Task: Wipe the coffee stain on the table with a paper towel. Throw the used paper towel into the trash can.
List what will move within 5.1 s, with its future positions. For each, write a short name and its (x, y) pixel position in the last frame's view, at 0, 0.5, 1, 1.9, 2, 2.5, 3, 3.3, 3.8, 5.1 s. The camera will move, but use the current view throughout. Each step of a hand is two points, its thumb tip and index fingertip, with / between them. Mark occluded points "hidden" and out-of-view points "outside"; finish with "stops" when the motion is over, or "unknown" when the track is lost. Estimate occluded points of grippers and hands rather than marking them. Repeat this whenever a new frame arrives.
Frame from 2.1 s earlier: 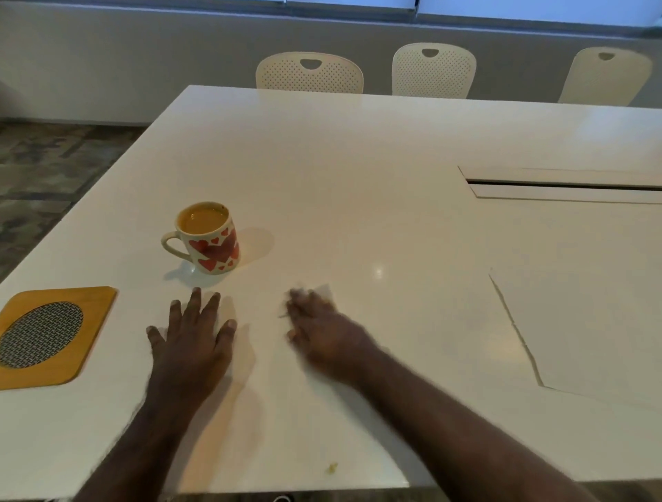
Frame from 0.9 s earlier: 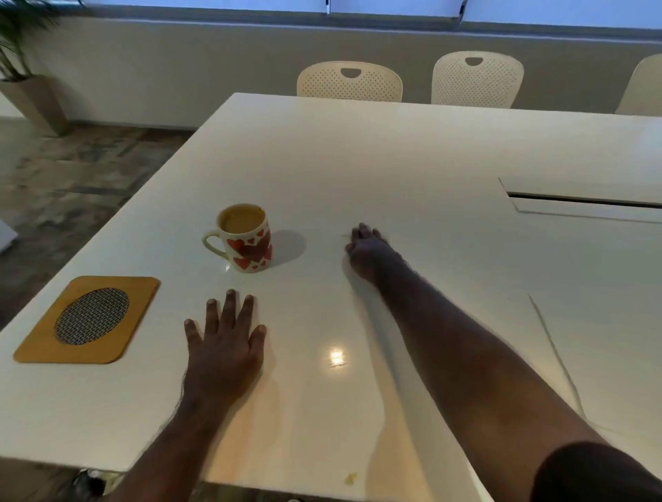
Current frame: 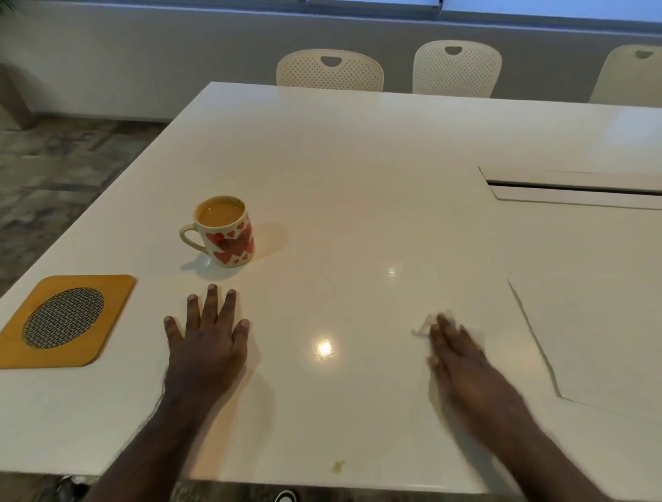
crumpled stained paper towel: (437, 325) (338, 339) (411, 251) (362, 378) (399, 365) (403, 299) (331, 313) (248, 313) (76, 323) outside
left hand: (241, 319)/(228, 289) (242, 321)/(229, 290) (244, 322)/(230, 289) (243, 319)/(230, 288) (244, 318)/(230, 288) (245, 317)/(232, 289) (234, 320)/(231, 294) (210, 306)/(223, 290) (85, 332)/(73, 312) outside
right hand: (434, 351)/(436, 313) (335, 374)/(330, 333) (403, 267)/(405, 255) (406, 410)/(355, 372) (431, 400)/(389, 358) (427, 313)/(412, 282) (351, 324)/(344, 298) (260, 321)/(260, 292) (115, 306)/(137, 299) outside

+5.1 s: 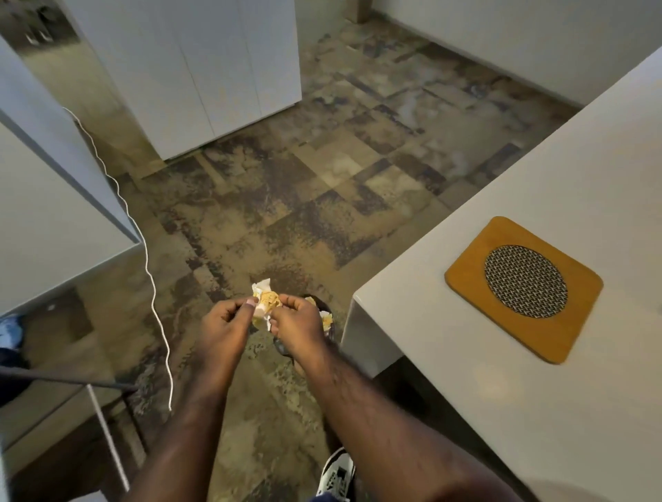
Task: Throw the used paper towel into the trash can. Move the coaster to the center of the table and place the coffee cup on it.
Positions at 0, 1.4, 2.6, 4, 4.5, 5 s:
crumpled stained paper towel: (265, 301) (333, 345) hidden hidden hidden hidden
square wooden coaster with mesh center: (525, 283) (525, 283) (515, 278) outside outside outside
left hand: (253, 300)/(261, 301) (300, 243)/(303, 224) (477, 260)/(459, 265) outside outside outside
right hand: (268, 312)/(270, 304) (315, 336)/(326, 276) (534, 321)/(573, 296) outside outside outside

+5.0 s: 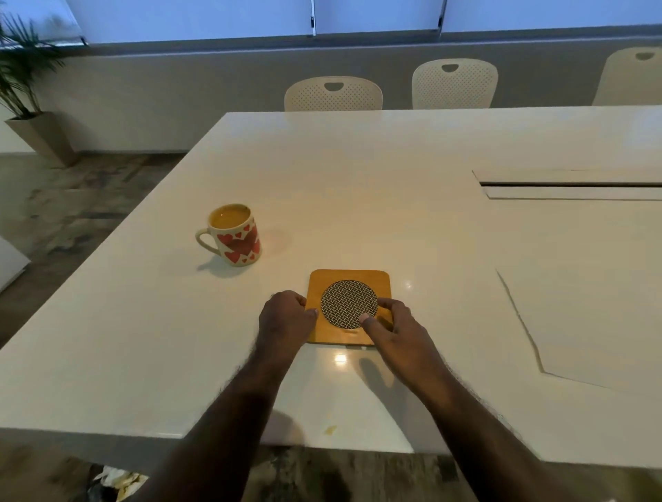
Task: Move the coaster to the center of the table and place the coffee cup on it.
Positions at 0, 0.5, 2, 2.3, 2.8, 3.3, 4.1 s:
white coffee mug with red hearts: (235, 235) (235, 235) (235, 234) (248, 225) (316, 252) (351, 279) (353, 285)
left hand: (316, 305)/(301, 300) (313, 302)/(297, 293) (205, 235)/(208, 234) (216, 227)/(218, 226) (280, 251)/(285, 247) (314, 276)/(319, 270) (316, 281)/(319, 274)
right hand: (364, 313)/(378, 295) (361, 318)/(383, 293) (228, 248)/(246, 217) (238, 243)/(257, 209) (306, 271)/(329, 232) (338, 299)/(362, 258) (339, 307)/(365, 264)

